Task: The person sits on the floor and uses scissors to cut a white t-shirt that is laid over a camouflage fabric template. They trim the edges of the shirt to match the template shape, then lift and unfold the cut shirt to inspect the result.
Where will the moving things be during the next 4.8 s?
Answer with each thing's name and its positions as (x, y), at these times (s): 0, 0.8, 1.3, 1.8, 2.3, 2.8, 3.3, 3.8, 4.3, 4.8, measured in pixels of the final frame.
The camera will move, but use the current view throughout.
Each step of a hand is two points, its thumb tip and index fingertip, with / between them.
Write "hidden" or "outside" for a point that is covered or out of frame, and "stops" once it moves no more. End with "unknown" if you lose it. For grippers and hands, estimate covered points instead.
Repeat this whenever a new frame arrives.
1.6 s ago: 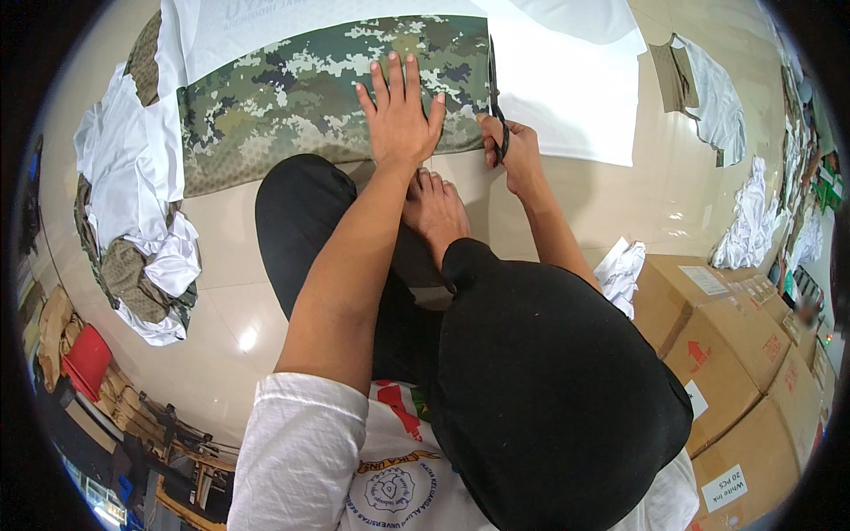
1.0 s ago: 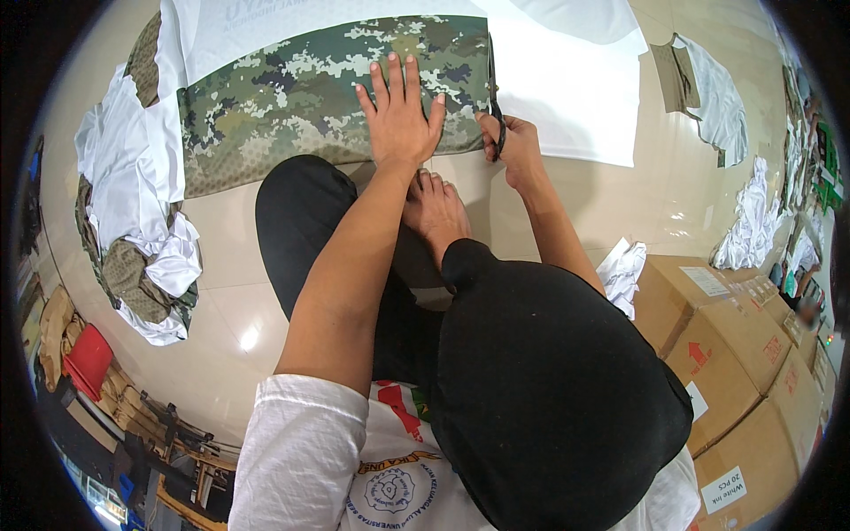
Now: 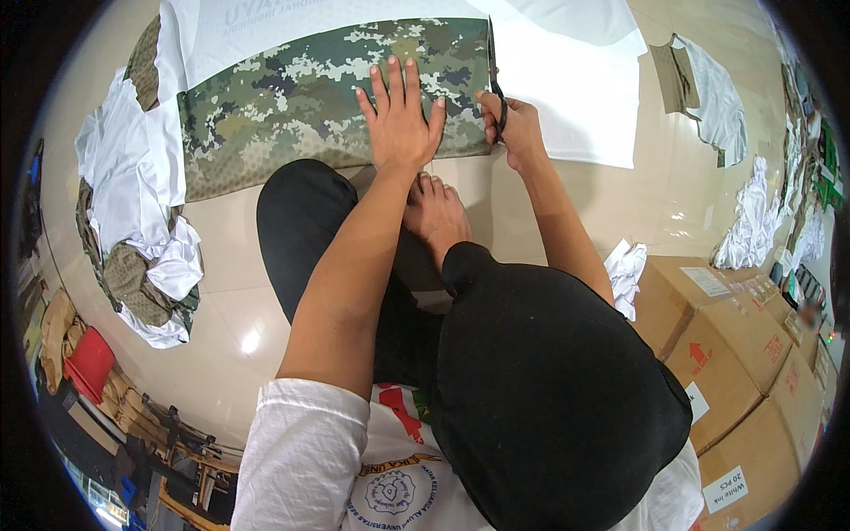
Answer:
black scissors: (495, 80) (494, 75) (493, 73) (537, 62) (539, 44) (538, 42) (535, 42) (534, 44) (533, 46) (528, 49)
right hand: (480, 95)/(486, 116) (480, 90)/(487, 111) (479, 91)/(487, 111) (539, 85)/(551, 98) (554, 68)/(568, 75) (556, 67)/(570, 72) (553, 67)/(569, 72) (552, 68)/(568, 75) (550, 71)/(565, 78) (545, 76)/(559, 84)

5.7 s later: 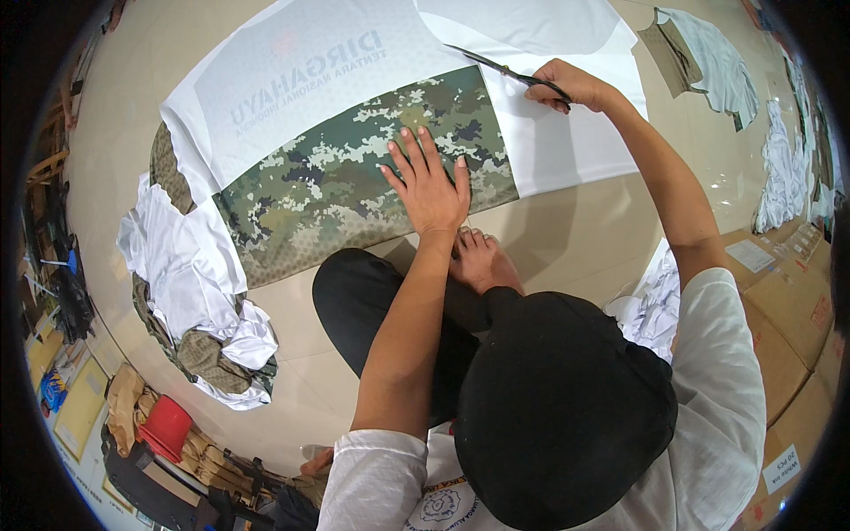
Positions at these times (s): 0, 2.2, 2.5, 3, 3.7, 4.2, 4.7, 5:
black scissors: (511, 74) (486, 77) (482, 77) (480, 80) (476, 80) (471, 75) stops
right hand: (528, 95)/(548, 102) (492, 99)/(513, 112) (487, 99)/(506, 112) (483, 104)/(500, 115) (472, 102)/(493, 117) (462, 92)/(481, 106) (459, 97)/(476, 109) (456, 96)/(473, 110)

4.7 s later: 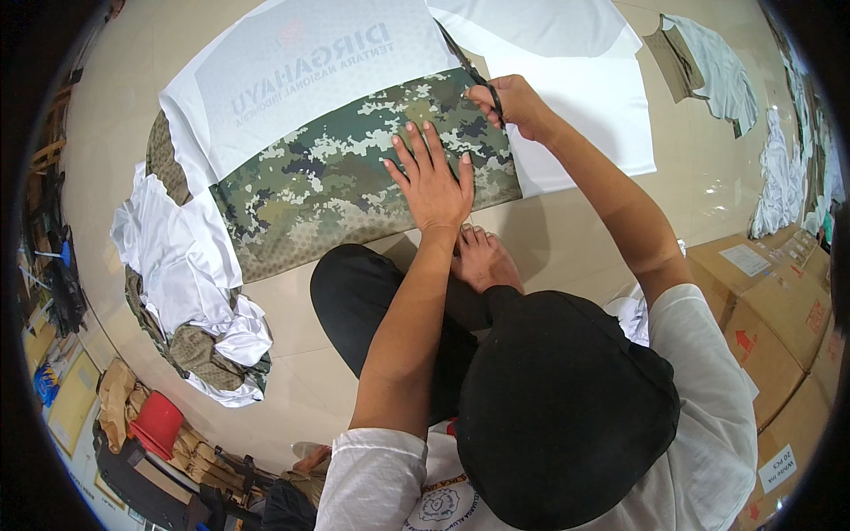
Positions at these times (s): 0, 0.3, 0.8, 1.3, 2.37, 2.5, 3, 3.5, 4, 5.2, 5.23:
black scissors: (474, 73) (472, 73) (466, 59) (461, 62) (450, 46) (449, 46) (444, 38) (441, 35) (442, 35) (429, 12) (428, 13)
right hand: (466, 93)/(482, 107) (462, 92)/(479, 107) (452, 75)/(468, 91) (449, 80)/(462, 94) (435, 61)/(448, 75) (435, 62)/(447, 76) (428, 51)/(440, 67) (425, 48)/(434, 62) (426, 51)/(433, 65) (413, 26)/(420, 40) (412, 25)/(419, 39)

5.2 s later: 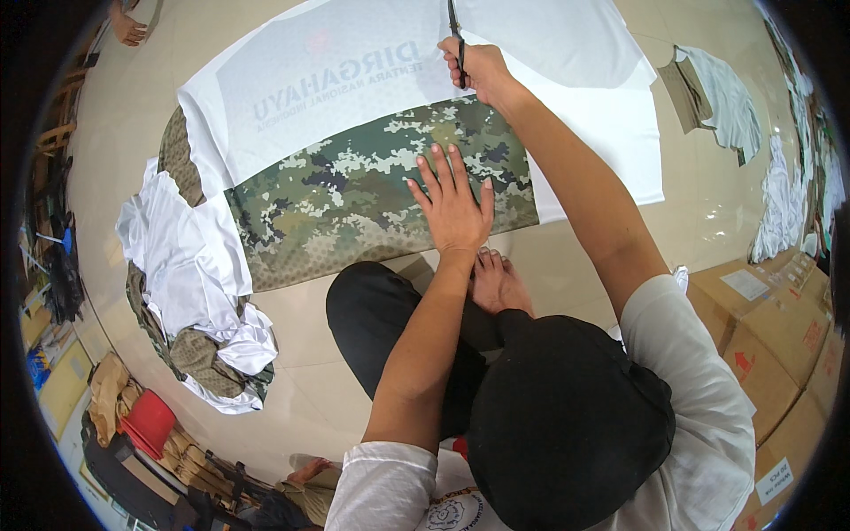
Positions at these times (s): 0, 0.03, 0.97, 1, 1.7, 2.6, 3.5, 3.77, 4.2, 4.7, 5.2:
black scissors: (457, 35) (456, 35) (452, 23) (452, 23) (449, 19) (461, 7) (585, 49) (639, 121) (700, 218) (603, 197) (598, 265)
camouflage and white shirt panel: (365, 127) (365, 127) (365, 127) (365, 127) (365, 127) (365, 127) (365, 127) (365, 127) (365, 127) (365, 127) (397, 133)
white fabric offcut: (582, 89) (582, 89) (582, 89) (582, 89) (582, 89) (582, 89) (583, 103) (609, 134) (660, 217) (682, 226) (682, 226)
right hand: (440, 47)/(446, 61) (439, 46)/(445, 61) (434, 35)/(439, 48) (434, 35)/(439, 48) (432, 32)/(438, 44) (438, 2)/(447, 15) (587, 76)/(600, 68) (638, 147)/(647, 137) (683, 228)/(695, 232) (595, 219)/(606, 227) (587, 282)/(600, 289)

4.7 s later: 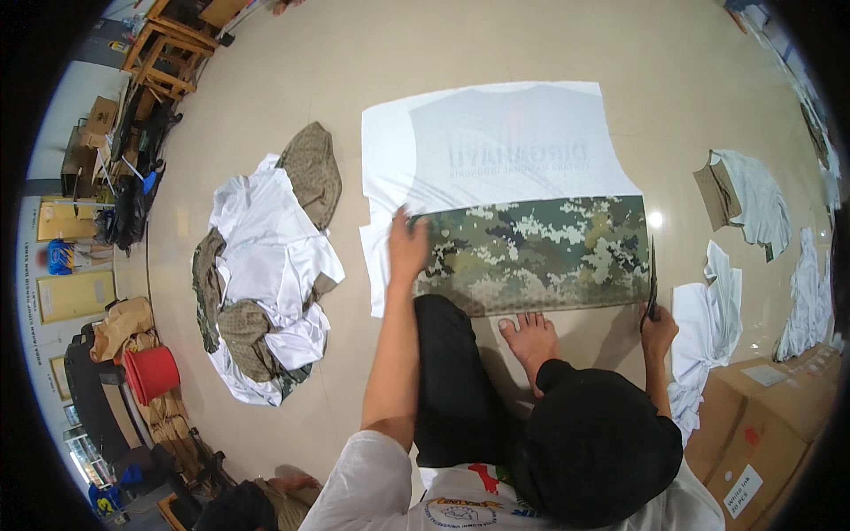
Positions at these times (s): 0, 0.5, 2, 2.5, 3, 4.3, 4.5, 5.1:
black scissors: (653, 285) (640, 345) stops
camouflage and white shirt panel: (505, 202) (507, 204) (522, 209) (513, 115) outside (541, 198) (535, 202) (543, 179)
left hand: (422, 223)/(402, 208) (383, 305)/(368, 306) (382, 266)/(377, 247) (283, 91)/(287, 83) (97, 250)/(93, 236) (397, 303)/(401, 293) (392, 315)/(397, 308) (407, 207)/(404, 205)
right hand: (644, 306)/(651, 314) (628, 362)/(638, 369) (645, 236)/(646, 233) (684, 31)/(682, 30) unknown

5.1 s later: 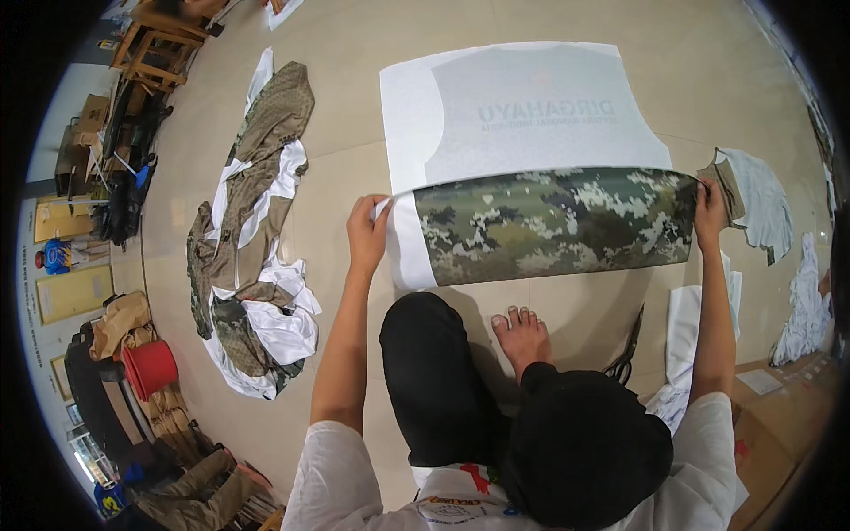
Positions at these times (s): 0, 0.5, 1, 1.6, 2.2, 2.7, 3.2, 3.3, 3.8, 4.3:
left hand: (387, 205)/(385, 202) (405, 179)/(395, 183) (411, 246)/(398, 246) (404, 272)/(399, 276) (409, 276)/(404, 281) (409, 279)/(402, 288) (411, 280)/(404, 286) (402, 259)/(393, 260) (408, 212)/(387, 204) (412, 215)/(396, 195)
right hand: (701, 183)/(699, 177) (673, 162)/(675, 163) (667, 221)/(684, 207) (683, 223)/(693, 214) (680, 224)/(689, 215) (683, 222)/(691, 213) (688, 215)/(695, 209) (684, 214)/(692, 207) (524, 299)/(518, 280) (487, 282)/(482, 256)

